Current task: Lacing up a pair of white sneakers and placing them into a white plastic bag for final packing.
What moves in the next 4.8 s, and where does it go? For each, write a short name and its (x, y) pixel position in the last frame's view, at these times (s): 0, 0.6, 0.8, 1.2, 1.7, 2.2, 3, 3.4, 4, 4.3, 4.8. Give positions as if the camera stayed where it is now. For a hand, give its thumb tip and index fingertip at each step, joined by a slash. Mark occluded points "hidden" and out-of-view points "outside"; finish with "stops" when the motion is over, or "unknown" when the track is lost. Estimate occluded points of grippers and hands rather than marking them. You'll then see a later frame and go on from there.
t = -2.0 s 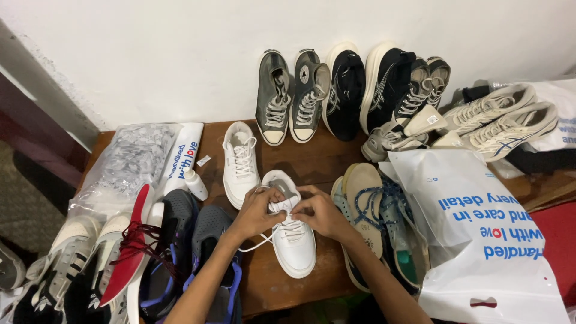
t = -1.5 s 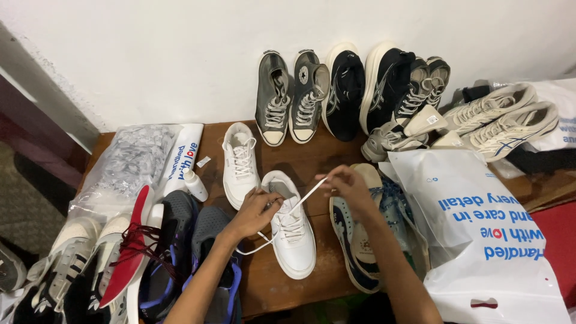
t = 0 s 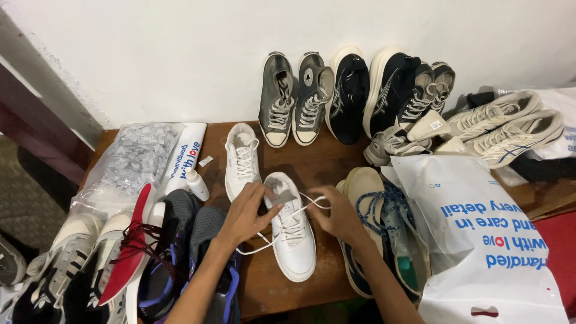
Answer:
left hand: (281, 205)/(272, 200) (279, 213)/(273, 221) (273, 205)/(268, 210) (284, 209)/(285, 208) (287, 209)/(290, 208) (285, 213)/(282, 199) (294, 219)/(299, 210) (298, 235)/(295, 221) (294, 210)/(297, 215) (294, 213)/(298, 214) (297, 218)/(297, 216)
right hand: (307, 206)/(309, 193) (306, 208)/(308, 208) (306, 209)/(310, 208) (305, 209)/(299, 194) (306, 211)/(300, 209) (306, 214)/(302, 206) (320, 199)/(319, 206) (332, 198)/(323, 198) (334, 184)/(326, 179) (335, 184)/(332, 177) (330, 185)/(332, 176)

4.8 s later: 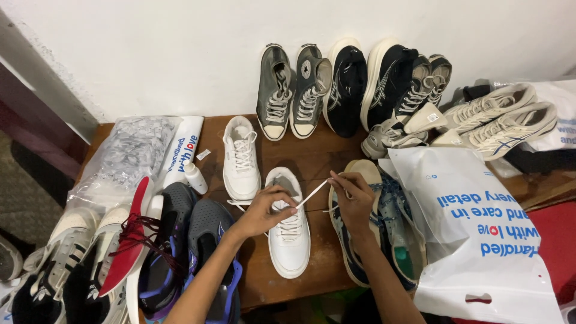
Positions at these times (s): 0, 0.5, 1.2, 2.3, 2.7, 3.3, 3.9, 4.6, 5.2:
white shoelace: (301, 203) (306, 202) (303, 195) (290, 182) (295, 186) (291, 200) (295, 201) (307, 214) (306, 215)
left hand: (296, 210)/(296, 209) (301, 209)/(304, 196) (315, 183)/(316, 196) (290, 179)/(294, 184) (305, 199)/(308, 186) (283, 227)/(282, 213) (281, 217)/(287, 213) (285, 216)/(287, 207) (287, 209)/(293, 211)
right hand: (329, 177)/(331, 169) (318, 186)/(317, 180) (325, 182)/(324, 176) (326, 183)/(326, 181) (324, 186)/(326, 184) (320, 188)/(324, 185) (317, 191)/(322, 189) (315, 197)/(312, 192) (308, 215)/(309, 210)

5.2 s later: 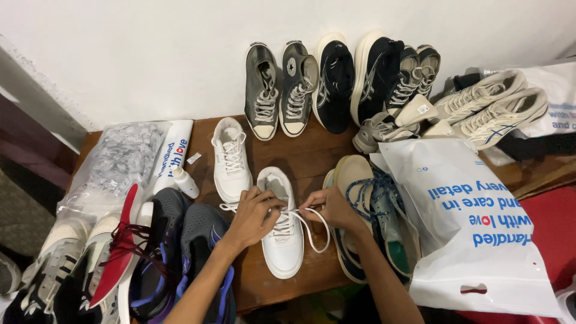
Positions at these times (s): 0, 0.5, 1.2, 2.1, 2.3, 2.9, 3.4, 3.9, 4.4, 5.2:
left hand: (277, 209)/(284, 211) (279, 210)/(285, 211) (275, 200)/(281, 200) (276, 196)/(281, 194) (270, 189)/(281, 194) (265, 192)/(278, 193) (267, 197)/(270, 191) (278, 214)/(280, 215) (284, 213)/(282, 206) (270, 199)/(272, 199)
right hand: (299, 214)/(299, 209) (296, 214)/(297, 210) (296, 212)/(293, 210) (293, 212)/(293, 208) (294, 212)/(294, 208) (295, 211)/(294, 206) (295, 211)/(295, 207) (295, 211)/(294, 209) (292, 212)/(292, 213) (299, 208)/(285, 193)

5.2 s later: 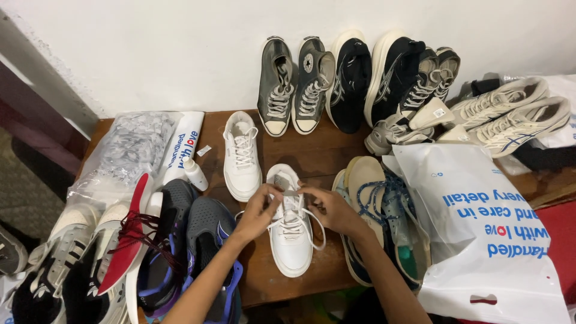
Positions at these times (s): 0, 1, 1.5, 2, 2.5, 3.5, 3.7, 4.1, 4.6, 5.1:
white shoelace: (299, 213) (295, 213) (291, 210) (289, 209) (288, 208) (289, 212) (290, 213) (284, 212) (280, 208) (277, 203)
left hand: (280, 196)/(282, 196) (289, 213)/(282, 205) (289, 207)/(291, 195) (282, 199)/(288, 189) (284, 201)/(288, 192) (289, 210)/(288, 204) (288, 207)/(287, 206) (272, 189)/(275, 194) (282, 223)/(274, 202) (272, 204)/(269, 187)
right hand: (309, 207)/(296, 191) (315, 203)/(299, 193) (315, 201)/(300, 192) (315, 202)/(299, 190) (303, 213)/(298, 192) (298, 226)/(297, 192) (297, 226)/(296, 191) (299, 226)/(299, 191) (313, 208)/(296, 191) (312, 207)/(298, 192)

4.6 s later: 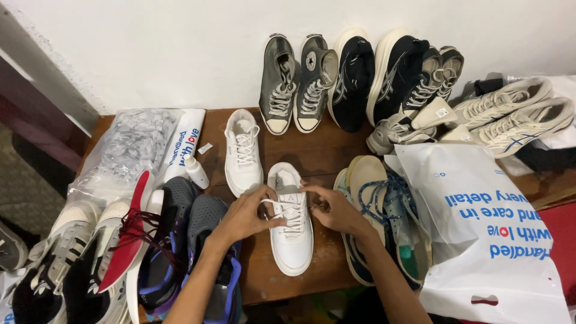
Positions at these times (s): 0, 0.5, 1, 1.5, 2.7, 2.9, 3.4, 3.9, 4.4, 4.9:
white shoelace: (282, 207) (278, 201) (280, 208) (281, 207) (287, 204) (283, 205) (277, 202) (279, 217) (269, 215) (275, 216)
left hand: (283, 222)/(275, 201) (273, 202)/(271, 185) (273, 207)/(270, 203) (275, 197)/(280, 187) (280, 193)/(287, 191) (270, 189)/(276, 184) (247, 185)/(248, 184) (258, 197)/(261, 191) (271, 215)/(271, 207) (275, 214)/(271, 208)
right hand: (314, 208)/(298, 190) (313, 206)/(299, 191) (313, 206)/(299, 190) (280, 214)/(279, 207) (289, 197)/(288, 201) (292, 199)/(295, 207) (305, 212)/(310, 219) (303, 209)/(299, 222) (286, 212)/(281, 209) (284, 212)/(279, 206)

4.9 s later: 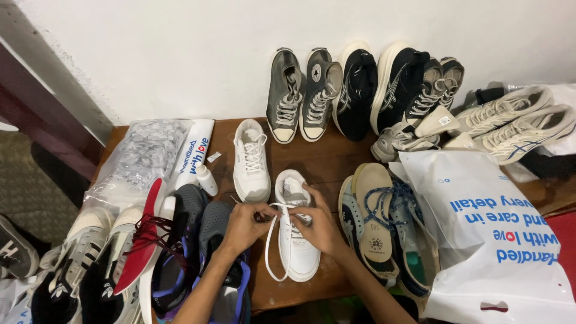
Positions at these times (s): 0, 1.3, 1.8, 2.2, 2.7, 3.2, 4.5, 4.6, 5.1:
white shoelace: (283, 221) (302, 208) (321, 201) (326, 201) (324, 199) (324, 201) (287, 192) (286, 195) (289, 219)
left hand: (283, 220)/(279, 214) (273, 215)/(288, 213) (283, 226)/(288, 213) (288, 229)/(287, 214) (289, 222)/(288, 213) (298, 217)/(295, 214) (300, 146)/(306, 139) (295, 145)/(301, 142) (300, 202)/(301, 200)
right hand: (292, 218)/(287, 212) (352, 189)/(353, 188) (400, 174)/(397, 176) (427, 169)/(424, 172) (418, 166)/(417, 165) (415, 164)/(414, 162) (303, 211)/(306, 208) (303, 214)/(305, 210) (300, 246)/(289, 241)

